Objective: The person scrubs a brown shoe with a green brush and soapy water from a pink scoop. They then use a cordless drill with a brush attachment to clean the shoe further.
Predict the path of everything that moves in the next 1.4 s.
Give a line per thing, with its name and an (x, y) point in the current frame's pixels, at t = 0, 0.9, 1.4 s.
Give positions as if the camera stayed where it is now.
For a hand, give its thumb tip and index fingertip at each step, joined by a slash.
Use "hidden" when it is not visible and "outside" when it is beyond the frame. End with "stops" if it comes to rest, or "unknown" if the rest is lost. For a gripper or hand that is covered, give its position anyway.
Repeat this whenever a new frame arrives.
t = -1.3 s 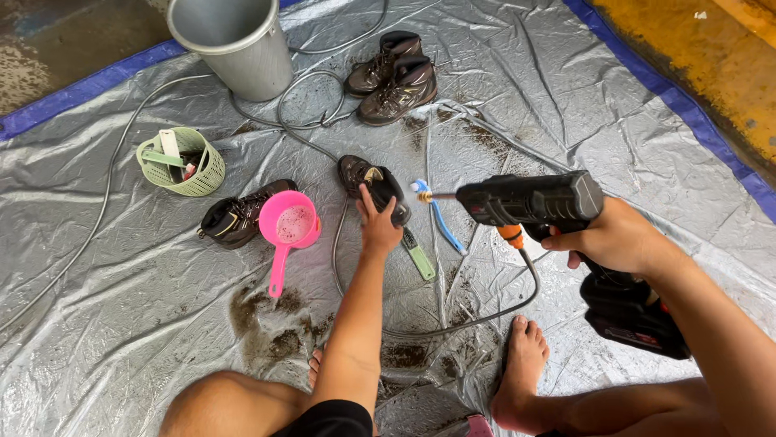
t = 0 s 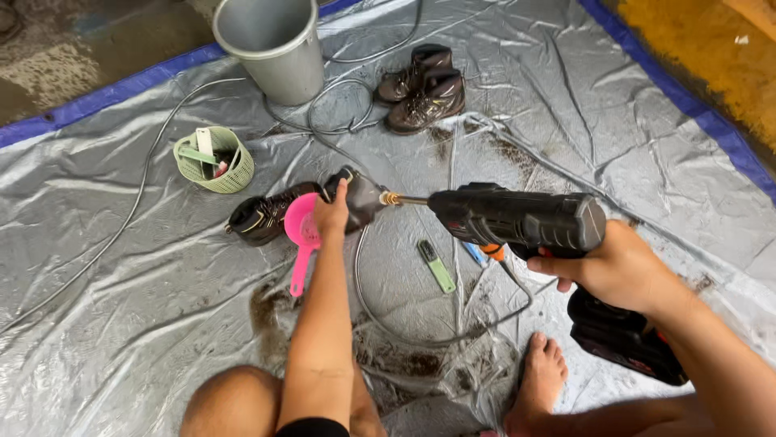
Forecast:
brown hiking shoe: (354, 198) (332, 167) (327, 163)
black cordless pressure washer gun: (533, 226) (495, 233) (446, 218)
left hand: (343, 180)/(316, 198) (342, 151)/(321, 147) (344, 157)/(324, 148)
right hand: (535, 270)/(544, 263) (499, 276)/(516, 273) (447, 252)/(465, 249)

